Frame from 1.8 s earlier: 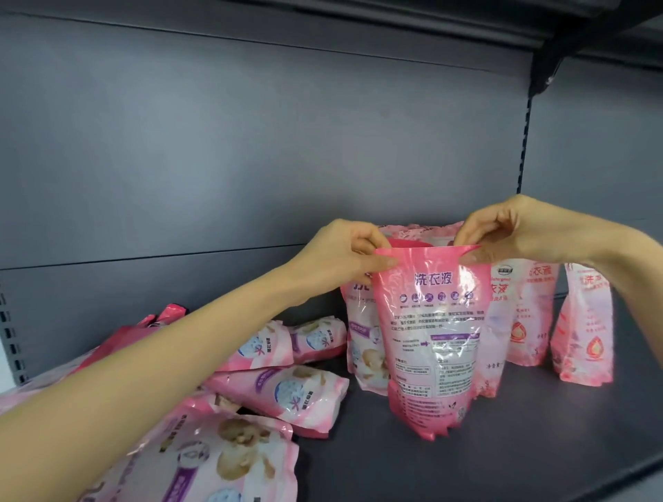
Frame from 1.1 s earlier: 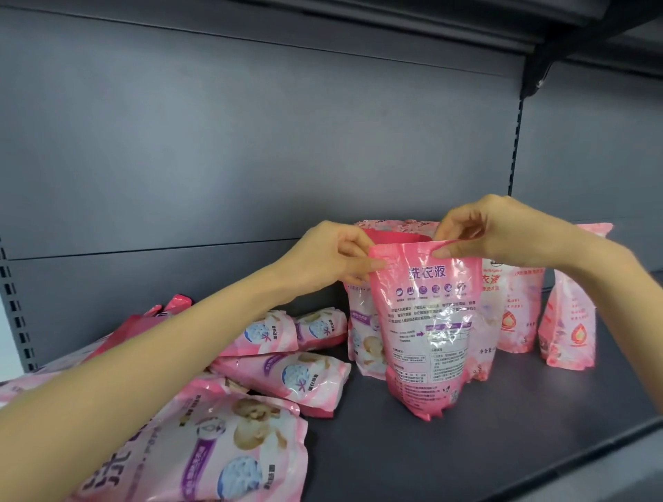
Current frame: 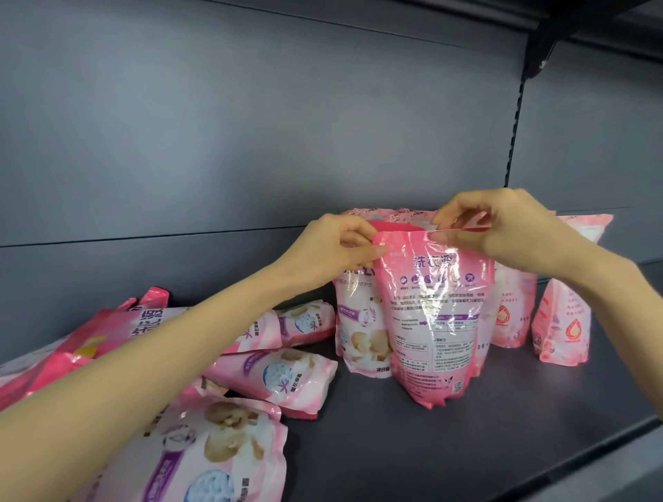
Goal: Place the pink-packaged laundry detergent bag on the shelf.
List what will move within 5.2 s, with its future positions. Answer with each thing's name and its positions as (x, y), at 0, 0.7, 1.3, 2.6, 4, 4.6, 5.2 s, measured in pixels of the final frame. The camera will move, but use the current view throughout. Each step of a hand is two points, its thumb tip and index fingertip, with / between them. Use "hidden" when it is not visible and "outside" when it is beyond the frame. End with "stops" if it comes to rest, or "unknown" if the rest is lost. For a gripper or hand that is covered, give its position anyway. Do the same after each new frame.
large pink detergent pouch: (431, 317) (402, 308) stops
small pink detergent pouch: (249, 333) (249, 333) (249, 333) (205, 324) (220, 263) (171, 249) (174, 244)
left hand: (388, 250)/(385, 246) (198, 313)/(220, 259) (118, 371)/(158, 312) (160, 346)/(183, 320) (206, 204)/(179, 201) (156, 185)/(138, 177) (159, 181)/(142, 173)
right hand: (430, 237)/(431, 230) (300, 307)/(304, 264) (244, 328)/(245, 278) (215, 303)/(214, 303) (243, 247)/(237, 245) (244, 296)/(231, 286) (208, 351)/(203, 343)

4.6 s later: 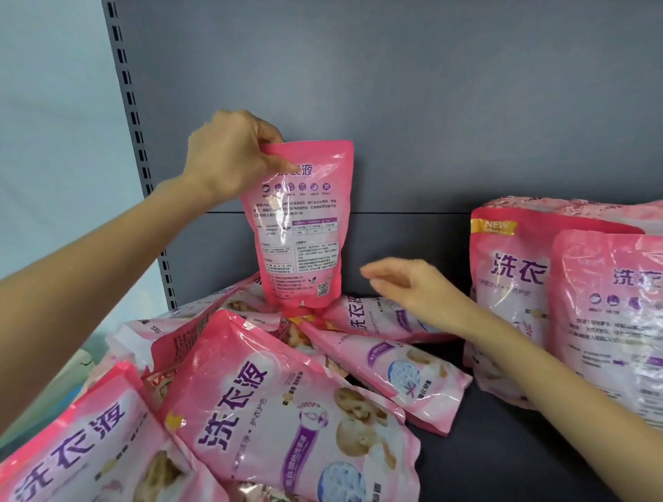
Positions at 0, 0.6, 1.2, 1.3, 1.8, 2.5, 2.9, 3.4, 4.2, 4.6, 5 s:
small pink detergent pouch: (300, 226) (301, 222) (272, 202) (270, 199) (282, 196) (330, 231) (336, 235) (340, 234) (362, 235) (395, 249) (415, 263)
small pink detergent pouch: (378, 319) (378, 319) (411, 313) (412, 314) (402, 288) (430, 267) (427, 268) (432, 263) (447, 264) (447, 264) hidden
left hand: (303, 161)/(288, 154) (306, 157)/(291, 150) (278, 128)/(260, 121) (276, 125)/(259, 117) (292, 119)/(273, 113) (339, 160)/(326, 157) (344, 167)/(323, 166) (347, 169)/(331, 168) (375, 167)/(358, 167) (407, 186)/(390, 180) (379, 204)/(384, 201)
right hand: (370, 283)/(356, 270) (333, 331)/(326, 322) (321, 327)/(327, 326) (330, 319)/(337, 330) (398, 242)/(390, 247) (471, 203)/(460, 206) (422, 217)/(428, 210) (449, 212)/(455, 209) (399, 145)/(396, 178) (430, 190)/(434, 187) (449, 200)/(454, 196)

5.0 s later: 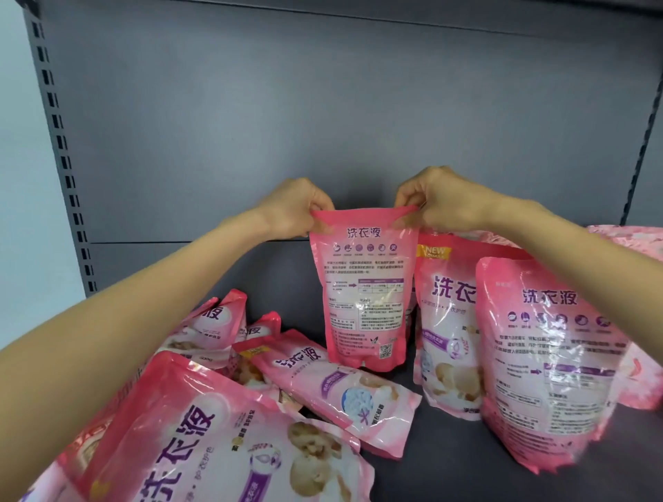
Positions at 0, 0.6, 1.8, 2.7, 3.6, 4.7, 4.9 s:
small pink detergent pouch: (364, 289) (381, 302) (384, 311) stops
large pink detergent pouch: (233, 443) (233, 443) (233, 443) (311, 419) (404, 422) (515, 389) (515, 389)
left hand: (328, 232)/(333, 230) (354, 244)/(355, 241) (172, 376)/(138, 378) (274, 293)/(270, 306) (369, 332)/(345, 310) (469, 289)/(469, 284) (459, 289)/(461, 281)
right hand: (392, 229)/(396, 226) (411, 247)/(405, 236) (217, 375)/(227, 329) (301, 310)/(322, 316) (449, 295)/(466, 301) (596, 297)/(588, 291) (593, 303)/(601, 296)

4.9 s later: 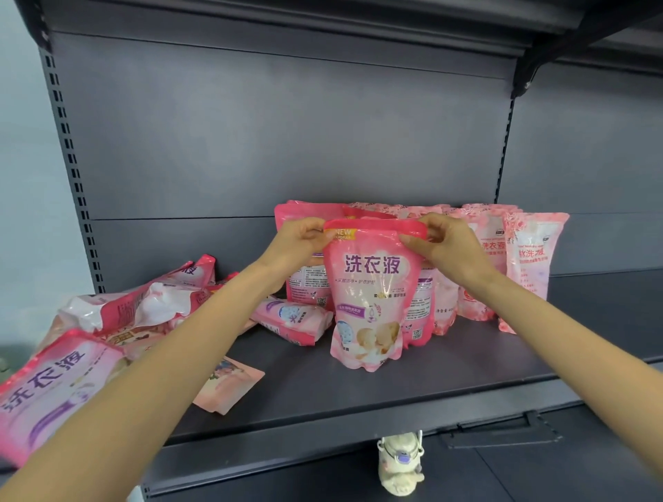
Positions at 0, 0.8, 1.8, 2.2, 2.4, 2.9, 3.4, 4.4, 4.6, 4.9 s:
small pink detergent pouch: (290, 318) (290, 318) (239, 299) (265, 295) (263, 286) (270, 277) (269, 273) (290, 272) stops
left hand: (334, 233)/(340, 231) (188, 282)/(194, 247) (87, 305)/(80, 293) (201, 270)/(211, 244) (221, 269)/(231, 232) (238, 257)/(236, 256) (252, 234)/(252, 228) (273, 231)/(281, 218) (269, 237)/(266, 231) (282, 225)/(269, 222)
right hand: (398, 236)/(401, 232) (287, 276)/(290, 220) (248, 315)/(239, 294) (248, 281)/(243, 283) (258, 266)/(256, 270) (272, 252)/(269, 253) (280, 230)/(283, 217) (309, 220)/(312, 219) (304, 223)/(310, 221) (319, 222)/(323, 221)

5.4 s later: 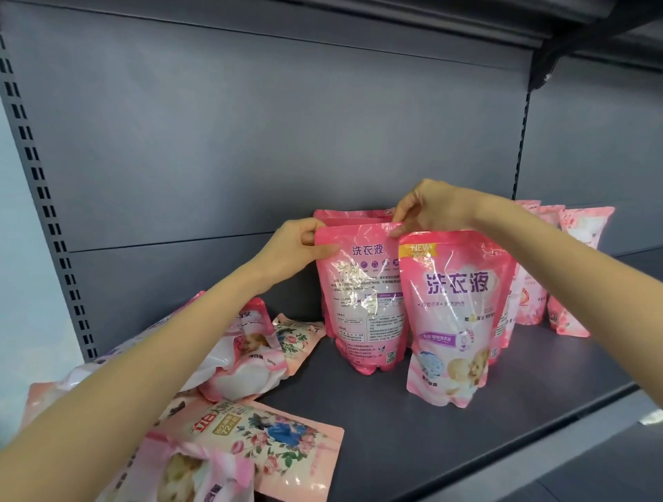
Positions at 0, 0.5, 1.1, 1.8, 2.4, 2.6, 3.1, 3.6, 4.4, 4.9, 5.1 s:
large pink detergent pouch: (176, 474) (176, 474) (176, 474) (176, 474) outside outside (152, 498) (179, 420) (263, 348) (358, 293) (378, 314)
left hand: (339, 248)/(338, 242) (326, 259)/(324, 235) (222, 320)/(210, 271) outside outside (30, 498)/outside (3, 447)/(12, 478) (139, 274)/(152, 286) (197, 352)/(207, 316) (322, 275)/(318, 257) (348, 295)/(345, 278)
right hand: (385, 237)/(390, 236) (366, 214)/(366, 204) (287, 326)/(284, 275) (141, 406)/(138, 342) (120, 473)/(115, 418) (141, 475)/(121, 416) (139, 472)/(136, 384) (201, 402)/(187, 372) (283, 323)/(285, 309) (386, 268)/(389, 260) (408, 299)/(404, 296)

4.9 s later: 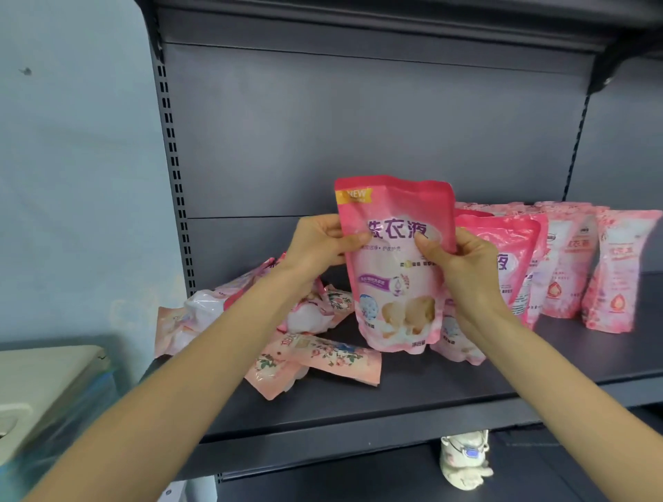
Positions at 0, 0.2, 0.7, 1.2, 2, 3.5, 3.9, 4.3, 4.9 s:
large pink detergent pouch: (396, 264) (411, 286) (411, 296) (415, 292) (425, 281) stops
small pink detergent pouch: (228, 297) (228, 297) (228, 297) (228, 297) (228, 297) (232, 302) (234, 300) (231, 291) (235, 266)
left hand: (368, 239)/(366, 227) (386, 260)/(386, 249) (385, 289)/(386, 281) (376, 302)/(375, 284) (218, 315)/(208, 311) (245, 278)/(248, 272) (242, 269)/(236, 269) (227, 264)/(231, 274) (215, 241)/(222, 239)
right hand: (415, 236)/(417, 229) (432, 263)/(428, 261) (418, 319)/(436, 292) (430, 319)/(454, 287) (323, 329)/(343, 308) (257, 270)/(267, 253) (254, 268)/(263, 251) (251, 251)/(249, 241) (252, 226)/(254, 215)

